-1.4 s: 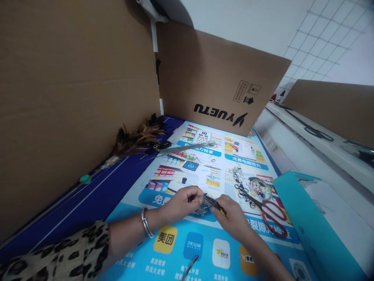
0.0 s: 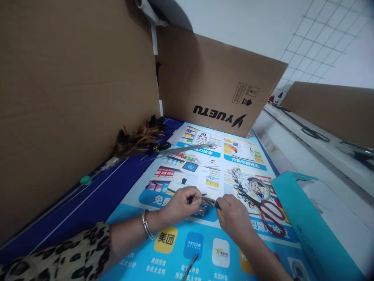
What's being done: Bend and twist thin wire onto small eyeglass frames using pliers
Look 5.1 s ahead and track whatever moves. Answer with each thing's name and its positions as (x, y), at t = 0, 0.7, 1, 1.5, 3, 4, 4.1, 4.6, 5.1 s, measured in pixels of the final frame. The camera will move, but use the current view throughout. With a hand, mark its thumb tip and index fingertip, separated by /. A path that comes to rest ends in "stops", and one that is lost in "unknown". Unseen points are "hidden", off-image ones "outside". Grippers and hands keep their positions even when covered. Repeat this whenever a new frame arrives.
small wire piece with black fitting: (202, 197) (202, 195) (200, 193) (199, 188) (200, 190) stops
left hand: (199, 201)/(198, 204) (201, 197)/(200, 201) (200, 195)/(200, 199) (199, 188)/(199, 191) (201, 192)/(201, 196) (201, 193)/(202, 196) (202, 193)/(202, 196) stops
right hand: (220, 208)/(219, 208) (218, 207)/(216, 205) (217, 206)/(216, 205) (218, 201)/(216, 200) (218, 201)/(216, 199) (218, 202)/(217, 201) stops

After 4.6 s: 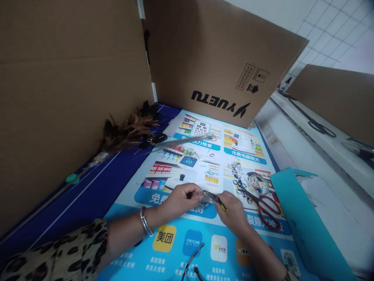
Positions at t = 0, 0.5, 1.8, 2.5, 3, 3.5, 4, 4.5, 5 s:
pliers with yellow and black handles: (217, 199) (216, 199) (216, 200) (216, 201) (218, 200) (218, 201) (216, 201) (214, 206) (216, 202)
right hand: (216, 202)/(215, 200) (216, 203)/(215, 201) (219, 203)/(217, 202) (219, 203)/(218, 202) (221, 203)/(218, 200) (220, 204)/(218, 200) (217, 205)/(216, 202) (213, 209)/(213, 209) (216, 205)/(216, 206)

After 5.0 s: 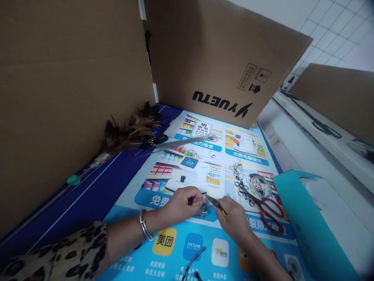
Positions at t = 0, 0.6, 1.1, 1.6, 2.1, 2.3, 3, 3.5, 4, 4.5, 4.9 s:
pliers with yellow and black handles: (217, 205) (216, 204) (222, 191) (219, 173) (219, 176) (219, 176) stops
small wire piece with black fitting: (202, 196) (202, 197) (208, 180) (208, 162) (207, 164) (207, 165) (207, 166) (207, 167) stops
left hand: (198, 203)/(197, 205) (199, 203)/(199, 206) (205, 184)/(205, 188) (206, 165)/(206, 168) (205, 166)/(205, 169) (205, 168)/(205, 170) (204, 169)/(204, 171) stops
right hand: (217, 207)/(217, 209) (216, 207)/(216, 209) (222, 193)/(223, 197) (219, 175)/(221, 179) (219, 177)/(221, 181) (219, 178)/(222, 182) (219, 180)/(221, 182) stops

